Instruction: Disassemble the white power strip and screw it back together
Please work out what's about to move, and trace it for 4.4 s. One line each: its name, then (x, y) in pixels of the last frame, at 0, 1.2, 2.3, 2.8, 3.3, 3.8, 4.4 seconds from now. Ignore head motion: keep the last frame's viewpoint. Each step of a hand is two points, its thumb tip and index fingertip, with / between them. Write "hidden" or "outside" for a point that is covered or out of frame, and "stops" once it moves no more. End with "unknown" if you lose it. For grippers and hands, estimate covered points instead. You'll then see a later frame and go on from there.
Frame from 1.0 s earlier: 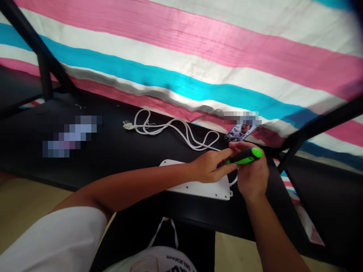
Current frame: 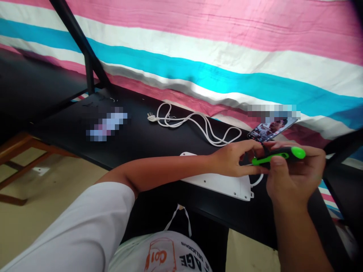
green and black screwdriver: (271, 157) (248, 132) (251, 130) (248, 129) (244, 133) (238, 141) (246, 138)
white power strip: (214, 179) (206, 156) (204, 147) stops
left hand: (268, 176)/(263, 159) (199, 168)/(211, 147) (198, 159)/(207, 138) stops
right hand: (269, 158)/(291, 147) (256, 115)/(257, 116) (282, 93)/(249, 120) (275, 95)/(244, 120) (257, 107)/(239, 119) (242, 126)/(222, 127) (244, 124)/(240, 124)

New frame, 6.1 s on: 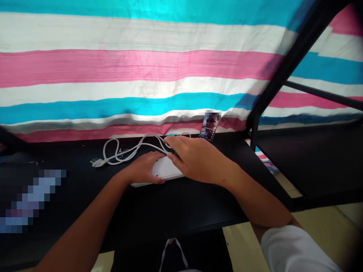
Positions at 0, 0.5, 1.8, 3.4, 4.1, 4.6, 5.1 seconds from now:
left hand: (164, 181)/(167, 159) (163, 181)/(166, 157) (160, 180)/(163, 156) (168, 163)/(166, 153) (182, 159)/(174, 154) (182, 160)/(174, 154) (179, 159)/(185, 157)
right hand: (172, 153)/(168, 148) (169, 151)/(168, 141) (175, 134)/(182, 143) (162, 140)/(178, 140) unknown

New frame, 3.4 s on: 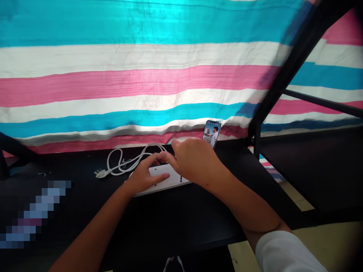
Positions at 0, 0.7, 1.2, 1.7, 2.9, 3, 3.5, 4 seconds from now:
left hand: (170, 174)/(168, 163) (184, 170)/(176, 166) (183, 172)/(176, 166) (181, 171)/(186, 169) (181, 174)/(180, 177) (182, 176)/(181, 176) (183, 176)/(180, 172) (176, 186)/(175, 161)

